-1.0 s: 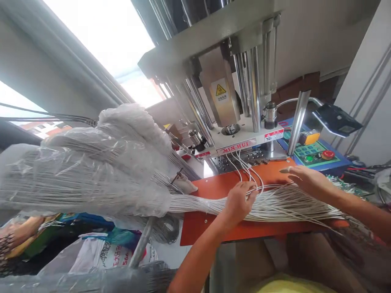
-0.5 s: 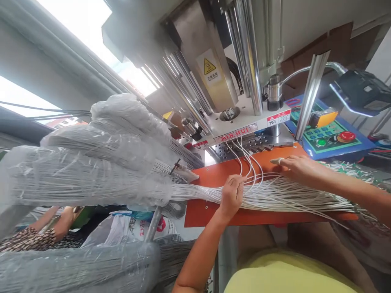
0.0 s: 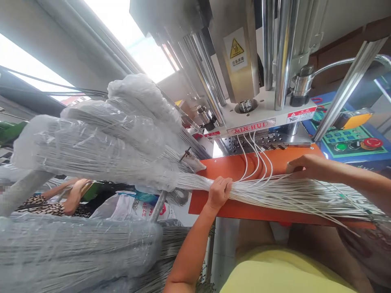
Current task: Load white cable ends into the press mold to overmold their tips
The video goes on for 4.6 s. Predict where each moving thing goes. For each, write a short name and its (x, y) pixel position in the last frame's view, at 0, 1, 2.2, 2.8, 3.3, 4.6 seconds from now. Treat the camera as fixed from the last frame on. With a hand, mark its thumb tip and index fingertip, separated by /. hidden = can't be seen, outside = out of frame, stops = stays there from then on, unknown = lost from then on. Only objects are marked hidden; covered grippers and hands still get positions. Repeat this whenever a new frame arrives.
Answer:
bunch of white cables with green tips: hidden hidden (283, 186) (280, 208) (272, 229) (273, 246)
left hand: (230, 183)/(233, 182) (274, 184)/(274, 173) (264, 186)/(273, 186) (266, 213)/(270, 219) (301, 239)/(295, 222) (297, 208)/(299, 214)

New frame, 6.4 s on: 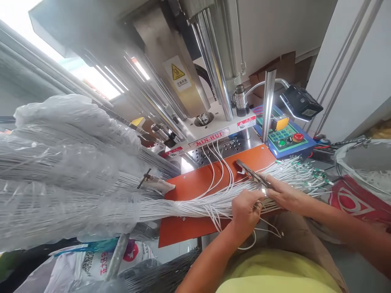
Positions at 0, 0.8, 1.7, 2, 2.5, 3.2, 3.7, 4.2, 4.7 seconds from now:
bunch of white cables with green tips: (252, 234) (246, 225) (247, 222) (248, 223) (251, 224) (251, 222) (250, 222) (245, 221) (246, 220)
left hand: (259, 200)/(266, 197) (248, 190)/(250, 178) (252, 190)/(250, 190) (250, 193)/(258, 191) (253, 192)/(261, 189) (252, 193)/(262, 189) (254, 190)/(259, 186) (239, 181)/(242, 174) (251, 184)/(248, 183)

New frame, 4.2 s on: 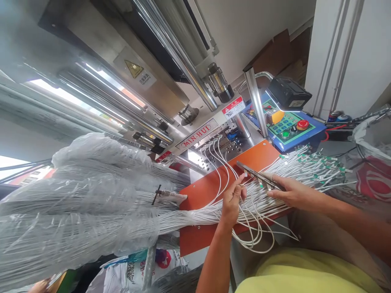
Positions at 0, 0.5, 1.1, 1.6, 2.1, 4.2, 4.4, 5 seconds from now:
bunch of white cables with green tips: (254, 224) (254, 223) (256, 222) (256, 222) (254, 223) (248, 236) (250, 231) (251, 229)
left hand: (241, 184)/(245, 176) (255, 185)/(252, 184) (256, 184)/(255, 185) (255, 183)/(254, 184) (242, 181)/(242, 180) (203, 180)/(204, 177) (217, 178)/(217, 173) (248, 181)/(248, 181)

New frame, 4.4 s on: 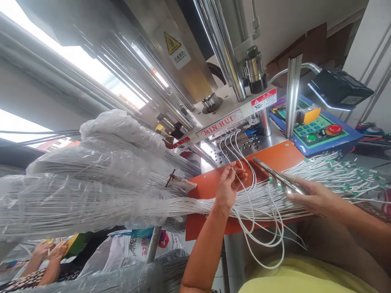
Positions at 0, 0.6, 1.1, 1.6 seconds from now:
left hand: (236, 171)/(235, 166) (266, 179)/(266, 180) (263, 176)/(264, 179) (262, 175)/(263, 178)

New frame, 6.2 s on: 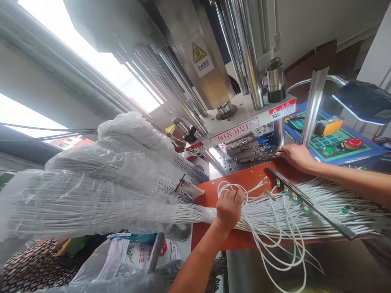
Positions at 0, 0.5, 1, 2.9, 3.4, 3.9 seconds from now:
large bundle of white cables: (211, 216) (211, 216) (211, 216) (216, 217) (214, 202) (220, 201)
bunch of white cables with molded tips: (238, 190) (238, 192) (236, 192) (215, 189) stops
left hand: (241, 195)/(242, 192) (243, 198)/(244, 202) (236, 196)/(238, 211) (222, 230)/(233, 214) (211, 207)/(210, 195) (209, 203)/(215, 193)
right hand: (277, 153)/(283, 156) (278, 154)/(282, 155) (261, 166)/(255, 163) unknown

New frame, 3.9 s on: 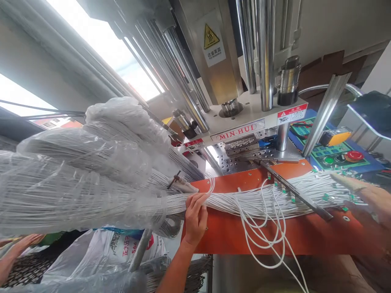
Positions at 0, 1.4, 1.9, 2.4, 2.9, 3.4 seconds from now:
bunch of white cables with green tips: (266, 230) (255, 168) stops
long metal fixture bar: (294, 190) (243, 142) (240, 142) (237, 143) stops
left hand: (203, 203)/(210, 192) (235, 149)/(232, 143) (230, 142)/(230, 139) (225, 144)/(229, 142) (224, 146)/(227, 147) (227, 147)/(229, 144)
right hand: (339, 201)/(330, 176) (252, 145)/(247, 144) unknown

